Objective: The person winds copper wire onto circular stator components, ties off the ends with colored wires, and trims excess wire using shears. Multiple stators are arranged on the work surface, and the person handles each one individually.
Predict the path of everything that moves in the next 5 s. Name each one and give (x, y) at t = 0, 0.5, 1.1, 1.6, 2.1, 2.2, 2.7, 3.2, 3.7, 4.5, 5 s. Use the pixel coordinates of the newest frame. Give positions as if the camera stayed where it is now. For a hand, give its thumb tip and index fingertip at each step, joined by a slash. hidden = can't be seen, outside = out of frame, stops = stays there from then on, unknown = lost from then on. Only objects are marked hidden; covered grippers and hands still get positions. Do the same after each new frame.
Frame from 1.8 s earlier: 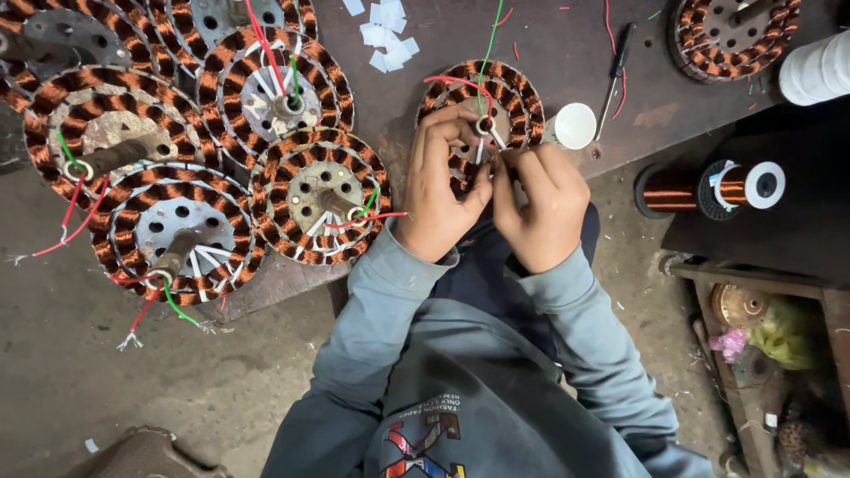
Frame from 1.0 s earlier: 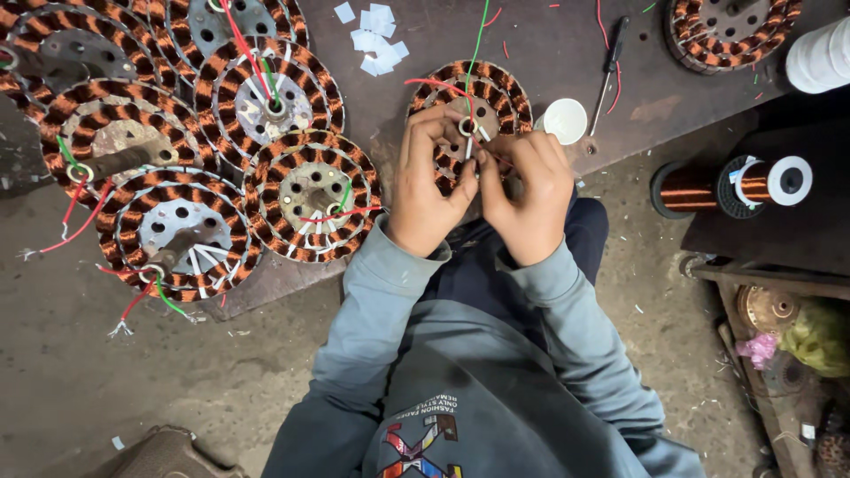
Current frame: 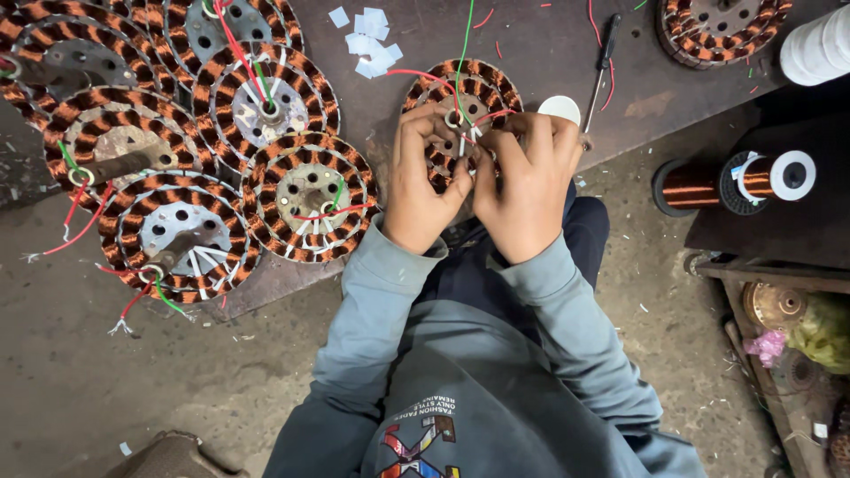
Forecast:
copper-wound stator with red and green leads: (462, 122) (466, 121) (477, 124) (484, 119) (488, 108) (489, 106) (485, 107) (488, 115) (491, 121) stops
left hand: (462, 160)/(443, 126) (461, 158)/(446, 133) (460, 157)/(441, 114) (453, 156)/(434, 112) (453, 157)/(440, 120) (457, 156)/(443, 116) (456, 154)/(445, 115) (459, 155)/(457, 116) (460, 151)/(458, 114) (461, 155)/(462, 115) (453, 137)/(446, 109)
right hand: (486, 159)/(489, 141) (476, 147)/(482, 135) (484, 156)/(498, 137) (487, 151)/(498, 142) (479, 139)/(486, 131) (478, 142)/(486, 133) (483, 139)/(496, 127) (482, 152)/(499, 138) (493, 155)/(505, 138) (501, 166)/(512, 165) (527, 186)/(531, 180)

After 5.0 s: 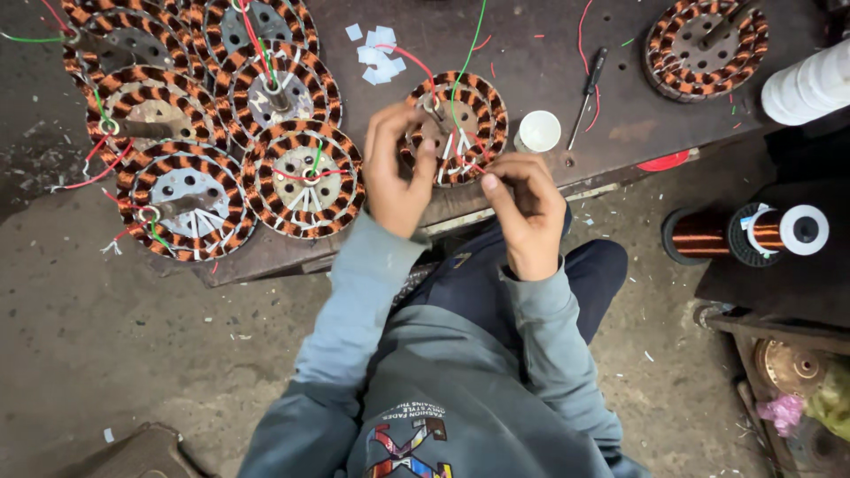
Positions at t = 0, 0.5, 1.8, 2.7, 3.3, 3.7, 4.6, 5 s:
length of red insulated wire: (588, 66) (588, 66) hidden (552, 251) (517, 273) (514, 286) (490, 73) (484, 54)
left hand: (428, 142)/(421, 118) (370, 191)/(368, 179) (679, 294)/(679, 272) (491, 230)/(475, 222) (513, 243)/(515, 217) (488, 245)/(504, 231) (439, 138)/(407, 96) (508, 197)/(509, 178)
right hand: (488, 183)/(491, 178) (447, 231)/(452, 213) unknown

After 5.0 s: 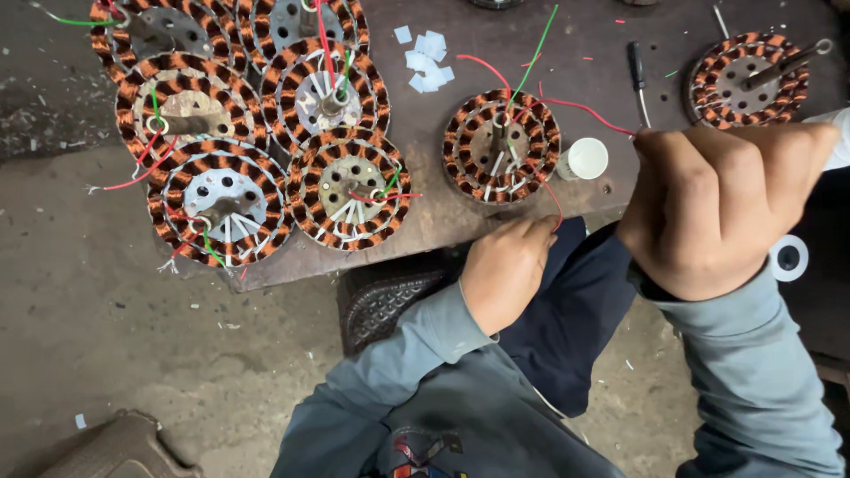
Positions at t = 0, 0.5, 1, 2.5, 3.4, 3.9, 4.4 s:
length of red insulated wire: (588, 112) (578, 122) (581, 95) (554, 114) (594, 208) (570, 226) (569, 263)
left hand: (551, 241)/(554, 221) (539, 249)/(542, 233) (549, 260)/(551, 250) (554, 255)/(555, 247) (526, 192)/(526, 172) (506, 225)/(508, 212) (542, 262)/(557, 255)
right hand: (676, 164)/(661, 143) (642, 154)/(636, 139) (655, 144)/(641, 123) (595, 161)/(577, 126) (621, 248)/(636, 246) (599, 261)/(606, 261) (585, 271)/(592, 251)

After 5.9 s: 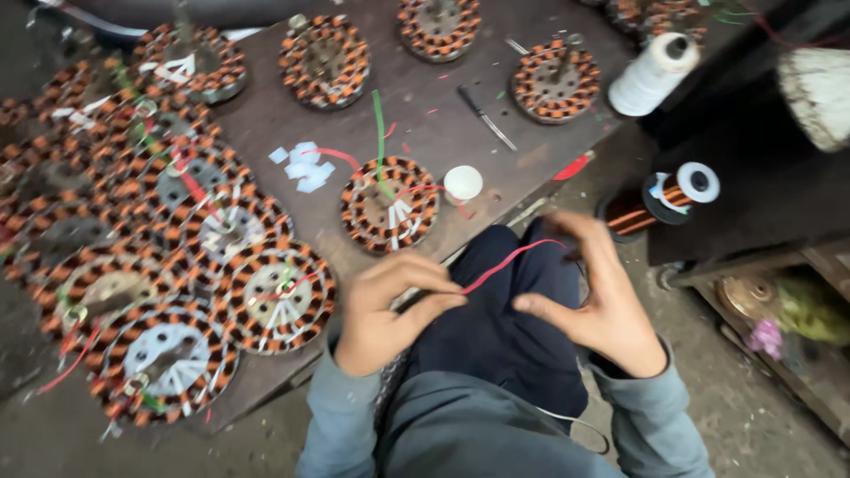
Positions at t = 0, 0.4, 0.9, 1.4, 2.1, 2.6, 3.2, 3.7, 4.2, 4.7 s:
copper-wound stator with red and green leads: (389, 204) (389, 204) (389, 204) (375, 199) (371, 199) (381, 202) (390, 205) stops
length of red insulated wire: (507, 260) (496, 301) (400, 179) (376, 169) (363, 182) hidden hidden hidden hidden hidden
left hand: (453, 301)/(444, 292) (461, 298)/(454, 283) (346, 176)/(346, 165) (340, 199)/(344, 190) (347, 194)/(350, 183) (367, 194)/(354, 174) (382, 213)/(361, 177) (380, 218)/(361, 183) stops
right hand: (535, 295)/(544, 246) (511, 297)/(506, 291) (462, 191)/(466, 181) (394, 169)/(396, 162) (389, 186)/(384, 178) (374, 172)/(353, 153) (379, 184)/(359, 167) (371, 186)/(361, 171) unknown

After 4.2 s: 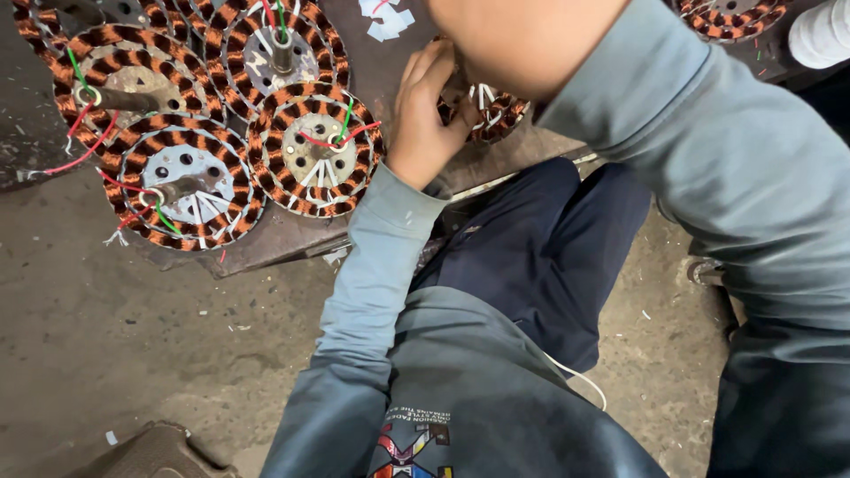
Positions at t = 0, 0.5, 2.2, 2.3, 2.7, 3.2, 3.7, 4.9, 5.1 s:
copper-wound stator with red and green leads: (478, 96) (479, 88) (473, 56) stops
left hand: (463, 103)/(457, 52) (464, 99)/(457, 44) (451, 123)/(447, 75) (453, 122)/(448, 77) (475, 129)/(477, 102) (486, 116)/(484, 55) (480, 89)/(473, 75) (506, 59)/(510, 42) (509, 60)/(507, 41)

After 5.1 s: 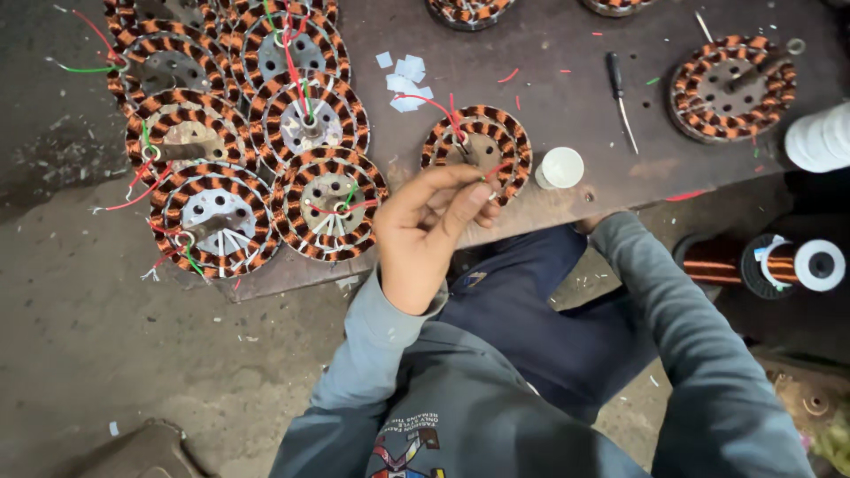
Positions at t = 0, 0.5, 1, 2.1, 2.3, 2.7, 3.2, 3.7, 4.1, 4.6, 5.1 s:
large metal shears: hidden (574, 292) (618, 230) (559, 214) (569, 194) (560, 183) (546, 190) (556, 189) (604, 279) hidden hidden
left hand: (476, 193)/(478, 174) (461, 176)/(466, 157) (479, 175)/(482, 152) (474, 168)/(476, 150) (481, 172)/(484, 153) (470, 183)/(481, 165) (472, 189)/(483, 175) (488, 191)/(492, 180) (478, 196)/(485, 175) (480, 196)/(477, 177) (483, 227)/(478, 214)
right hand: (571, 208)/(566, 186) (625, 322)/(614, 291) (574, 317)/(607, 302) (554, 286)/(605, 235) (552, 288)/(612, 208) (554, 281)/(610, 191) (561, 258)/(602, 207) (593, 248)/(613, 224) (618, 313)/(633, 290) (538, 238)/(525, 205) (511, 177)/(499, 159)

